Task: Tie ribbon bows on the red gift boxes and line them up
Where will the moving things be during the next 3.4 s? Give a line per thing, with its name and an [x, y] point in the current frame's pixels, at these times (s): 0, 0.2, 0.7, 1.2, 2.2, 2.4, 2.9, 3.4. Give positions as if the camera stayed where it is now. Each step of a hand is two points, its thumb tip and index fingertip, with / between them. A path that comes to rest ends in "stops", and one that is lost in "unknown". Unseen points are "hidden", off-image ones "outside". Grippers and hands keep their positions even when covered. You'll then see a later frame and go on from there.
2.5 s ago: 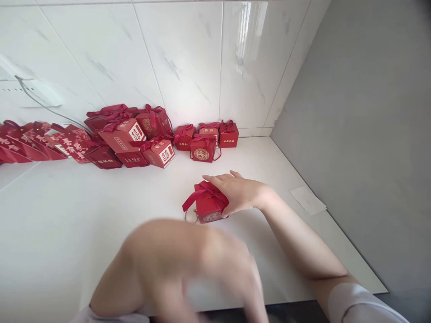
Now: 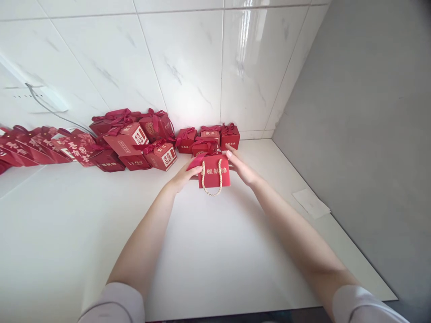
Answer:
red gift box with ribbon bow and gold rope handles: [213, 171] [209, 170] [209, 173] [213, 175] [209, 177] [210, 177] [211, 180] [212, 191]
right hand: [226, 153]/[224, 144] [225, 159]/[222, 153] [220, 168]/[221, 156] [231, 180]/[231, 167] [226, 183]/[236, 163] [226, 180]/[229, 164] [229, 181]/[239, 164] [227, 179]/[226, 170]

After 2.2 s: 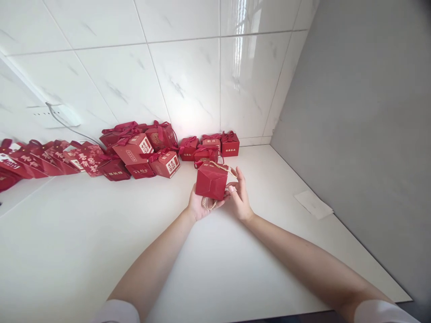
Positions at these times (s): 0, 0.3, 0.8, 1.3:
red gift box with ribbon bow and gold rope handles: [212, 181] [213, 181] [215, 184] [216, 195]
left hand: [204, 179]/[223, 182] [206, 178]/[224, 183] [210, 180]/[217, 178] [204, 179]/[202, 173]
right hand: [229, 186]/[237, 167] [229, 183]/[231, 168] [232, 184]/[241, 168] [230, 182]/[229, 174]

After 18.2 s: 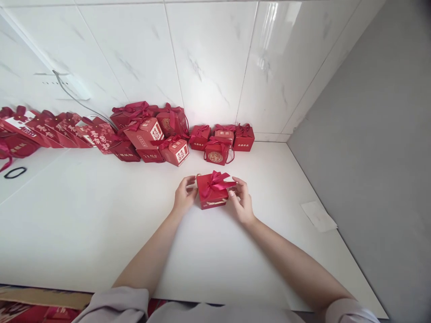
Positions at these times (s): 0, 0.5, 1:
left hand: [199, 187]/[196, 179] [200, 188]/[201, 174] [216, 186]/[209, 168]
right hand: [231, 192]/[234, 179] [235, 186]/[231, 177] [247, 180]/[242, 177]

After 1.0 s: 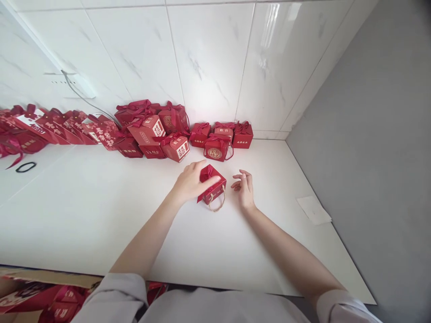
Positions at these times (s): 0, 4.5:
right hand: [243, 174]/[239, 172] [230, 184]/[229, 183]

